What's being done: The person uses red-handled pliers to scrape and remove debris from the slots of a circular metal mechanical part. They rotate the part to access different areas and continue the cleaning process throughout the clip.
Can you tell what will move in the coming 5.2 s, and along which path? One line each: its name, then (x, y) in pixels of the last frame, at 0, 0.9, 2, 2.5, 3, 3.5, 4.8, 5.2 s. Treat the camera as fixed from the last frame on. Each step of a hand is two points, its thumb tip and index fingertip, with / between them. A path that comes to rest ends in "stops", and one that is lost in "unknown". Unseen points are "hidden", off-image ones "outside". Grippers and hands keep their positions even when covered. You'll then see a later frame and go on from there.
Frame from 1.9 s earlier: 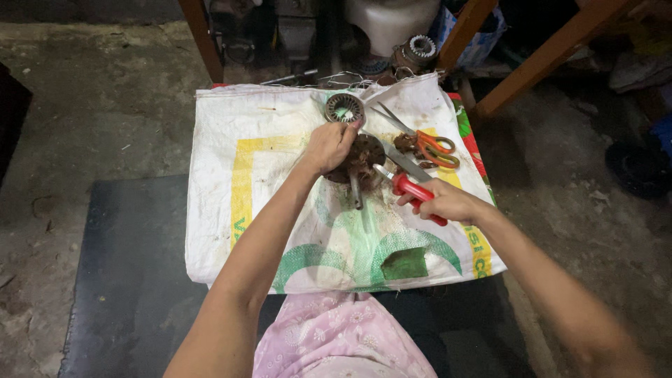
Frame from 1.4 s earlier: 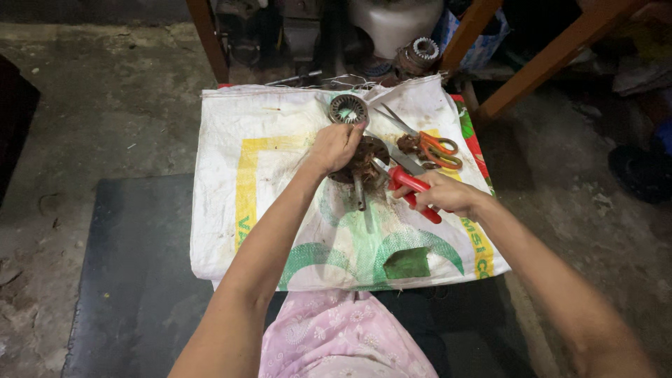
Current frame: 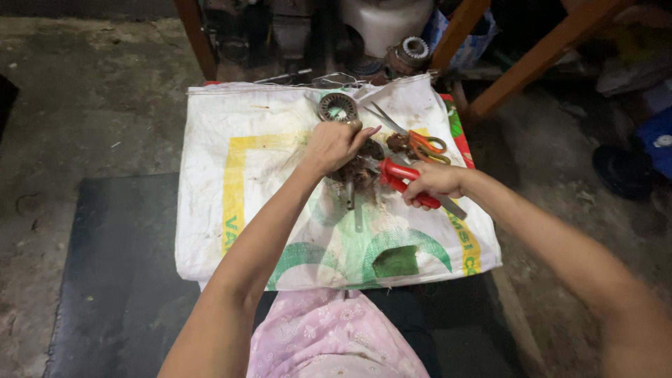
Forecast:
red-handled pliers: (399, 175) (382, 171) (378, 173) (379, 173) (386, 194) (406, 158) (398, 141) (395, 143)
left hand: (372, 132)/(354, 139) (349, 112)/(338, 135) (349, 107)/(338, 129) (352, 111)/(340, 132) (352, 113)/(345, 132) (354, 113)/(343, 134) (358, 115)/(341, 136) (360, 116)/(341, 136)
right hand: (405, 202)/(401, 195) (391, 193)/(393, 182) (389, 195)/(390, 180) (388, 192)/(390, 163) (397, 222)/(382, 213) (422, 172)/(421, 152) (418, 156)/(418, 139) (412, 161)/(412, 141)

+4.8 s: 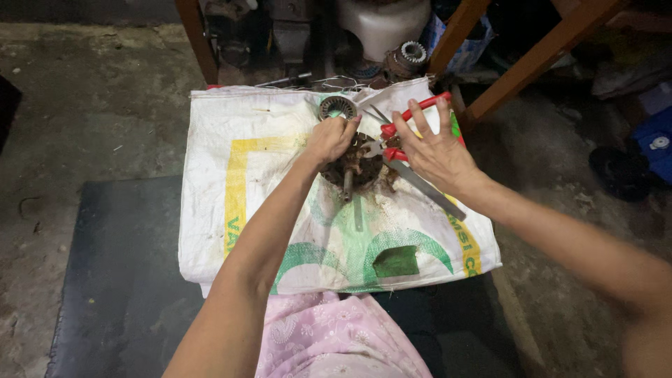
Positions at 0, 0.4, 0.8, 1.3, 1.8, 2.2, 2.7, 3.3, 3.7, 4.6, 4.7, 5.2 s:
red-handled pliers: (399, 142) (396, 143) (400, 151) (397, 157) (398, 162) (399, 175) (398, 179) (396, 184) (400, 184) (404, 178) stops
round slotted metal stator with shaft: (351, 162) (350, 160) (354, 163) (352, 163) (347, 172) (347, 177) (355, 178) stops
left hand: (360, 117)/(343, 137) (362, 118)/(343, 137) (364, 120)/(346, 139) (363, 119)/(344, 143) (371, 118)/(346, 139) (320, 162)/(322, 147) (376, 213)/(337, 145) (376, 199)/(337, 148) (374, 208)/(339, 146) stops
right hand: (419, 156)/(418, 140) (412, 161)/(412, 141) (416, 162)/(414, 143) (412, 166)/(419, 159) (424, 180)/(418, 165) (417, 192)/(411, 173) (412, 189)/(413, 181) (414, 195)/(417, 179) (417, 198)/(414, 183) (425, 193)/(412, 176) (423, 192)/(412, 176) (428, 184)/(413, 167)

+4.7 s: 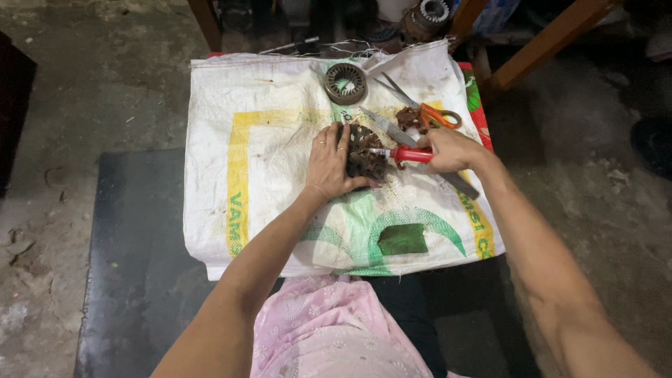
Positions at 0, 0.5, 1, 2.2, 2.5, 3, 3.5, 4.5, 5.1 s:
right hand: (431, 170)/(420, 153) (436, 162)/(421, 143) (447, 176)/(442, 156) (438, 175)/(434, 160) (432, 170)/(434, 156) (422, 163)/(423, 152) (427, 165)/(421, 139) (433, 163)/(422, 146) (432, 170)/(423, 149)

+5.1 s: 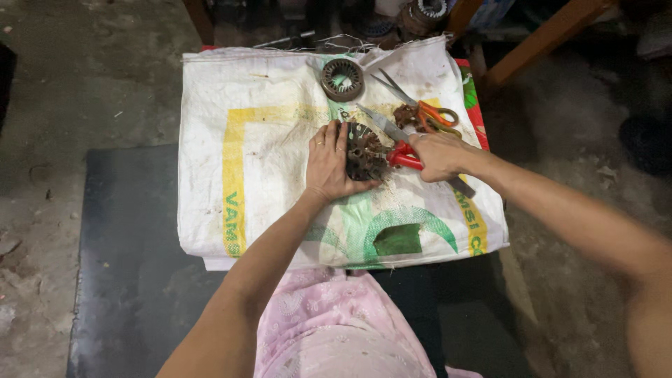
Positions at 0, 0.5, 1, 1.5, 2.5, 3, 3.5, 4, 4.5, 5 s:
right hand: (429, 169)/(420, 148) (431, 176)/(412, 152) (434, 181)/(414, 172) (432, 182)/(412, 173) (436, 174)/(436, 160) (437, 168)/(439, 154) (428, 172)/(430, 158) (427, 159)/(425, 150) (425, 173)/(428, 151) (434, 173)/(424, 151)

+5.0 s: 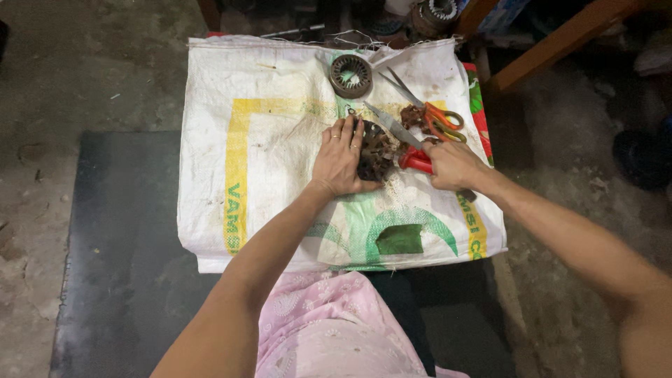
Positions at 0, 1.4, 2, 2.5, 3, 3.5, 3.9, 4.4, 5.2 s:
red-handled pliers: (418, 161) (416, 157) (429, 152) (422, 161) (416, 159) (416, 154) (417, 159) (421, 158) (427, 149)
right hand: (440, 174)/(431, 152) (443, 168)/(431, 144) (457, 177)/(453, 157) (445, 184)/(445, 166) (430, 174)/(434, 161) (440, 160)/(441, 145) (439, 166)/(441, 150) (446, 168)/(438, 160) (453, 157)/(440, 148)

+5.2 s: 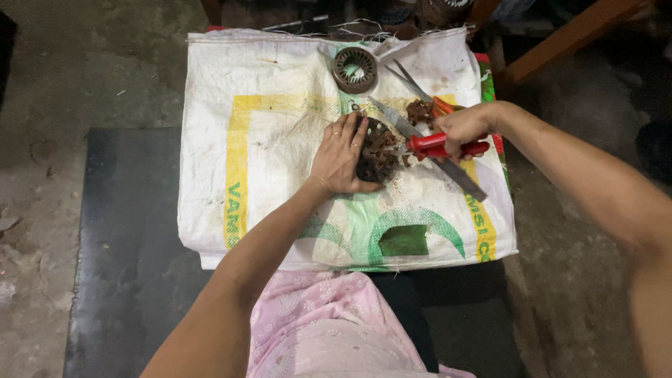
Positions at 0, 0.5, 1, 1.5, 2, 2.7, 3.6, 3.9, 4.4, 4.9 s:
red-handled pliers: (430, 146) (421, 157) (434, 154) (423, 160) (424, 157) (423, 161) (430, 164) (431, 163) (424, 167) (417, 163)
right hand: (458, 155)/(444, 144) (450, 168)/(441, 144) (459, 177)/(452, 162) (447, 181)/(447, 169) (445, 168)/(447, 160) (449, 174)/(444, 159) (446, 183)/(444, 181) (449, 188)/(442, 184) (447, 191)/(437, 169) (443, 186)/(441, 176)

